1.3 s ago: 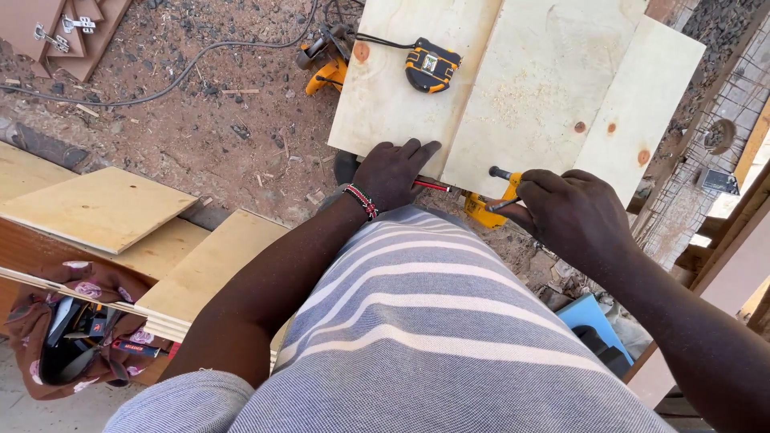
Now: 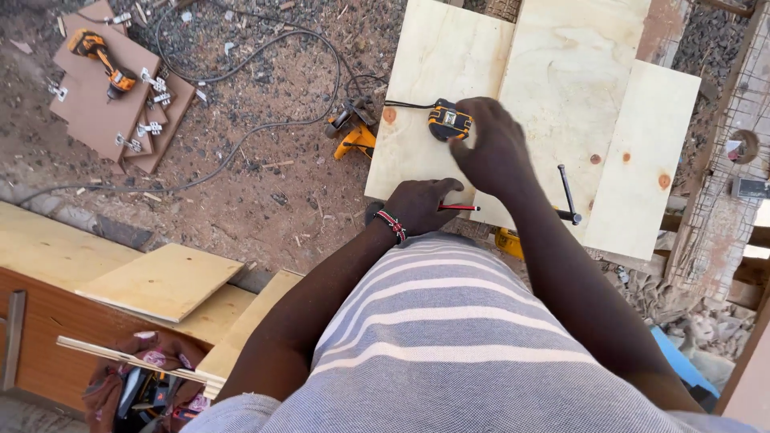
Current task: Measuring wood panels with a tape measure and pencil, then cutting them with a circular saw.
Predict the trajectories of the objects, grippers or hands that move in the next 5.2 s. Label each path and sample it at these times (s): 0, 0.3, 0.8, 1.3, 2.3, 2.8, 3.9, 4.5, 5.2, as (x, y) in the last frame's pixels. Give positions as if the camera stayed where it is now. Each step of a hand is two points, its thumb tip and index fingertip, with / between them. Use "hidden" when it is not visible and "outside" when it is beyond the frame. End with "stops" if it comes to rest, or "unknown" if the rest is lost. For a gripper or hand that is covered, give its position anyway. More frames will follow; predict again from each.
black and yellow tape measure: (449, 121) (448, 123) (627, 117) (636, 165) (206, 399) (169, 381) hidden hidden hidden
red pencil: (457, 207) (433, 201) (415, 194) (319, 280) (229, 405) (184, 393) (254, 264) (117, 169) hidden
orange circular saw: (354, 130) (354, 130) (354, 130) (354, 130) (354, 130) (354, 130) (346, 121) (224, 130) (147, 122)
left hand: (457, 211)/(459, 187) (433, 209)/(435, 200) (425, 199)/(422, 199) (329, 286)/(329, 264) (190, 405)/(205, 394) (174, 391)/(170, 379) (260, 255)/(268, 252) (129, 163)/(138, 160) (246, 161)/(258, 158)
right hand: (453, 143)/(457, 107) (442, 140)/(437, 104) (599, 126)/(625, 101) (664, 152)/(664, 140) (242, 350)/(248, 328) (322, 228)/(334, 227) (342, 153)/(348, 144) (220, 142)/(230, 138) (158, 199)/(179, 187)

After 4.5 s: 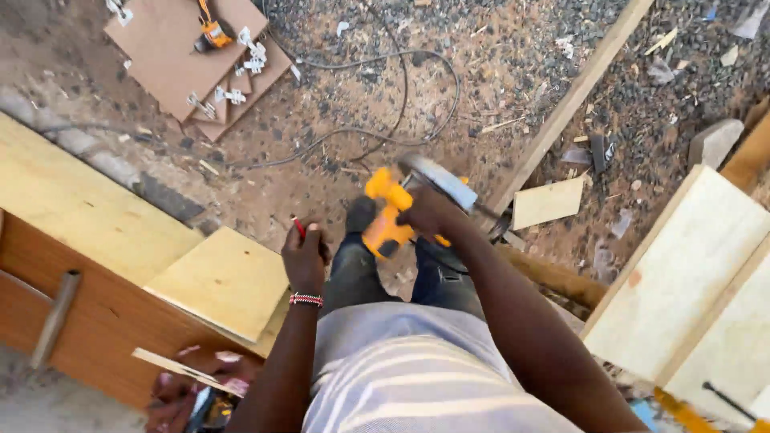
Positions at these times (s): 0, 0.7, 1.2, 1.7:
red pencil: (300, 230) hidden hidden (470, 279)
orange circular saw: (415, 207) (532, 338) outside outside
left hand: (316, 228)/(321, 221) (426, 244)/(434, 239) (457, 300)/(452, 293) (471, 292)/(464, 287)
right hand: (399, 211)/(402, 203) (487, 391)/(506, 379) outside outside

